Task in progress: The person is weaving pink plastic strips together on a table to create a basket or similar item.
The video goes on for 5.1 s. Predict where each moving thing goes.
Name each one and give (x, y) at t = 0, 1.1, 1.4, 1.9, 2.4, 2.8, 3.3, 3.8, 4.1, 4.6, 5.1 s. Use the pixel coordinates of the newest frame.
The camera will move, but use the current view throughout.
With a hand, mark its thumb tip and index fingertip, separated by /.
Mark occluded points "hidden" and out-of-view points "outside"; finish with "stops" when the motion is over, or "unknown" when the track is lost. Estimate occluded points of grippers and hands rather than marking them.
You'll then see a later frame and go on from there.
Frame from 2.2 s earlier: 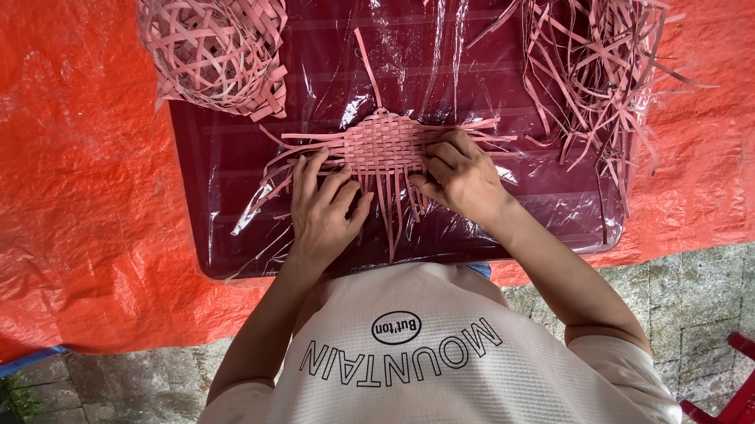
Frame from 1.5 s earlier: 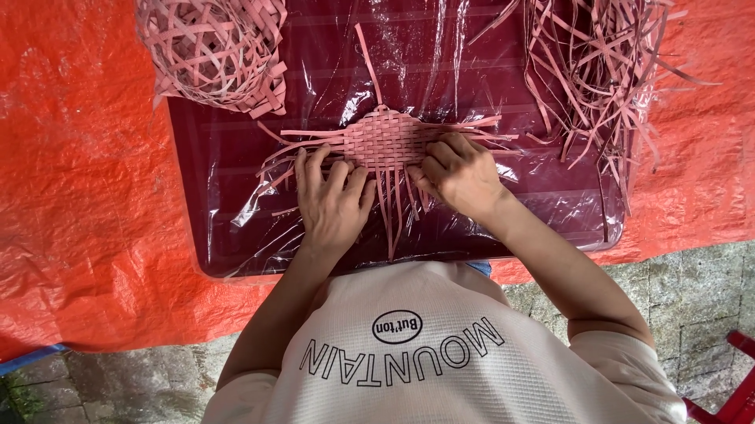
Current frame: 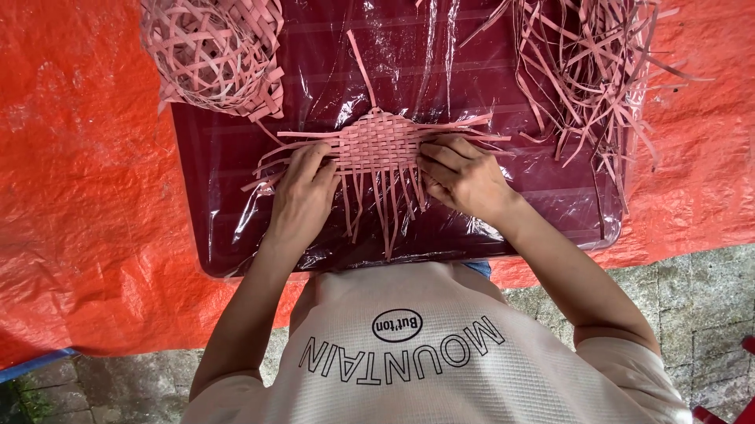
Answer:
left hand: (335, 176)/(334, 167) (340, 174)/(338, 167) (336, 173)/(339, 167) (361, 164)/(370, 155) (404, 157)/(412, 121) (406, 159)/(413, 127) (404, 161)/(419, 138) (416, 171)/(415, 144) (416, 175)/(414, 143) (413, 176)/(414, 142) (412, 175)/(408, 133)
right hand: (423, 170)/(425, 169) (419, 164)/(418, 160) (419, 167)/(418, 162) (421, 166)/(418, 163) (421, 165)/(417, 162) (417, 165)/(416, 158) (413, 168)/(417, 162) (416, 170)/(421, 153) (418, 170)/(415, 151) (430, 172)/(426, 149) (428, 162)/(418, 144)

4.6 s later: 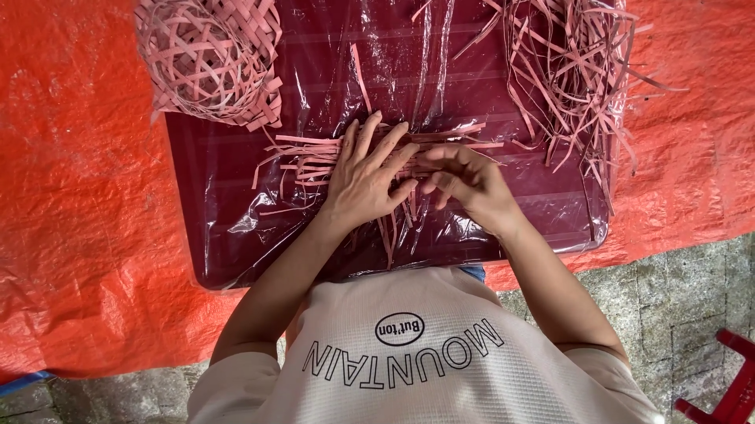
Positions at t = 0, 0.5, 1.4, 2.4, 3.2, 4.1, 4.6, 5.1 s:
left hand: (413, 183)/(413, 150) (412, 183)/(408, 141) (405, 187)/(409, 136) stops
right hand: (432, 179)/(428, 157) (430, 169)/(419, 152) (426, 180)/(417, 165) (420, 180)/(414, 162) (430, 182)/(412, 178) (419, 176)/(412, 161) (413, 192)/(415, 178) (407, 197)/(419, 176)

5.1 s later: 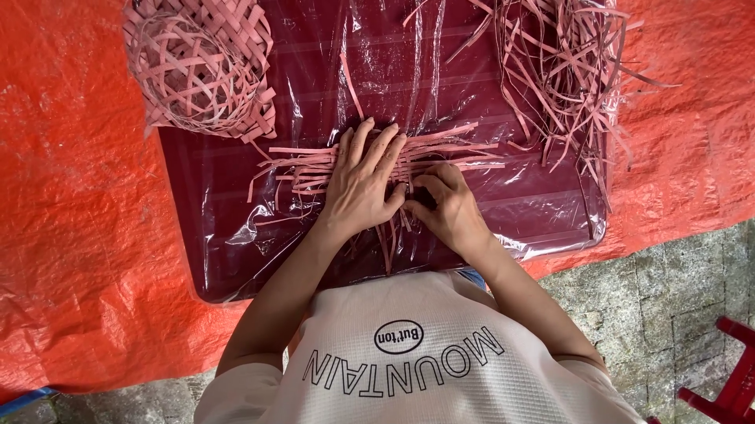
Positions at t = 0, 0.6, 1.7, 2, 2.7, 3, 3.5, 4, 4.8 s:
right hand: (405, 203)/(416, 181) (407, 201)/(399, 187) (428, 177)/(421, 156) (426, 165)/(417, 155) (420, 168)/(406, 149) (417, 167)/(410, 149) (421, 173)/(414, 160) (422, 179)/(412, 162) (414, 177)/(401, 148)

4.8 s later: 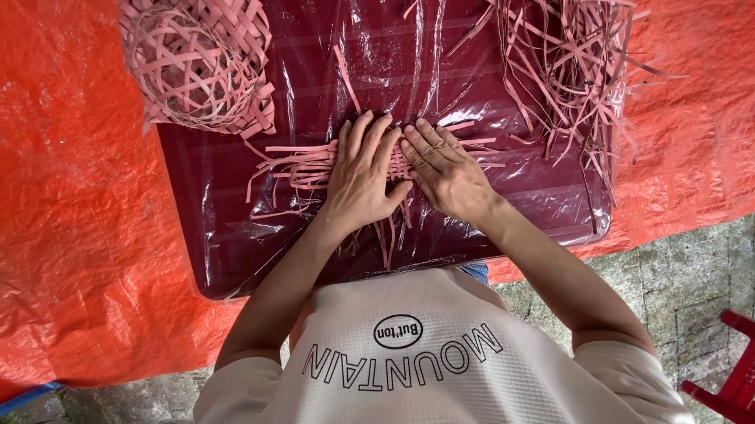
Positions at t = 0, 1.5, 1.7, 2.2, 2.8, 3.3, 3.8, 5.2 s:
left hand: (406, 183)/(397, 134) (335, 186)/(329, 168) (331, 187)/(328, 175) (336, 184)/(329, 174) (333, 185)/(331, 176) (331, 187)/(332, 176) (357, 189)/(344, 177) (374, 177)/(355, 136)
right hand: (415, 172)/(401, 143) (412, 177)/(402, 145) (410, 175)/(401, 146) (409, 172)/(401, 145) (406, 172)/(400, 144) (410, 168)/(412, 168) (401, 188)/(392, 177) (388, 174)/(382, 171)

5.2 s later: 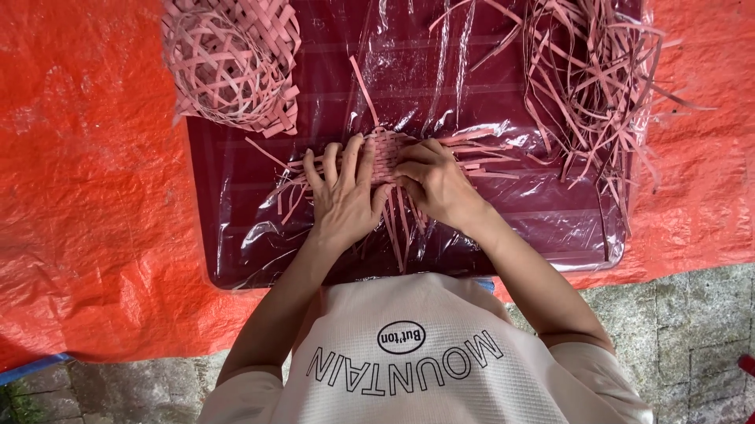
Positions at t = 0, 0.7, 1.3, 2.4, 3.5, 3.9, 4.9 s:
left hand: (387, 184)/(371, 143) (389, 184)/(368, 148) (387, 184)/(369, 143) (338, 186)/(347, 156) (345, 191)/(344, 190) (347, 191)/(345, 190) (388, 175)/(416, 165)
right hand: (400, 182)/(394, 178) (362, 108)/(367, 93) (403, 97)/(393, 96) (442, 178)/(418, 164) (422, 176)/(426, 170) (435, 183)/(432, 179) (429, 173)/(432, 179)

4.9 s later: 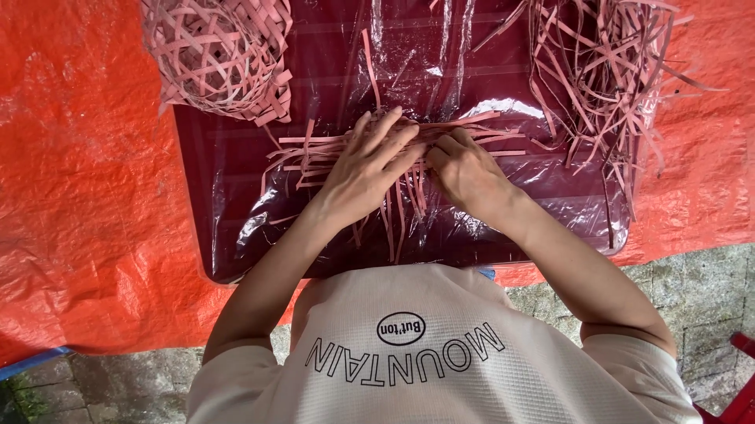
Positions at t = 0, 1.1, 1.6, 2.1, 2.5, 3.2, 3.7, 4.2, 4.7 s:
left hand: (387, 163)/(416, 152) (415, 181)/(428, 155) (411, 181)/(426, 156) (406, 186)/(425, 157) (409, 184)/(425, 155) (412, 181)/(424, 155) (416, 183)/(425, 157) (409, 178)/(425, 158) (410, 178)/(422, 158)
right hand: (430, 160)/(433, 166) (422, 212)/(425, 199) (407, 228)/(400, 220) (408, 204)/(403, 204) (412, 201)/(410, 199) (404, 237)/(404, 232) (396, 236)/(397, 233) (428, 187)/(426, 190) (430, 190)/(434, 182)

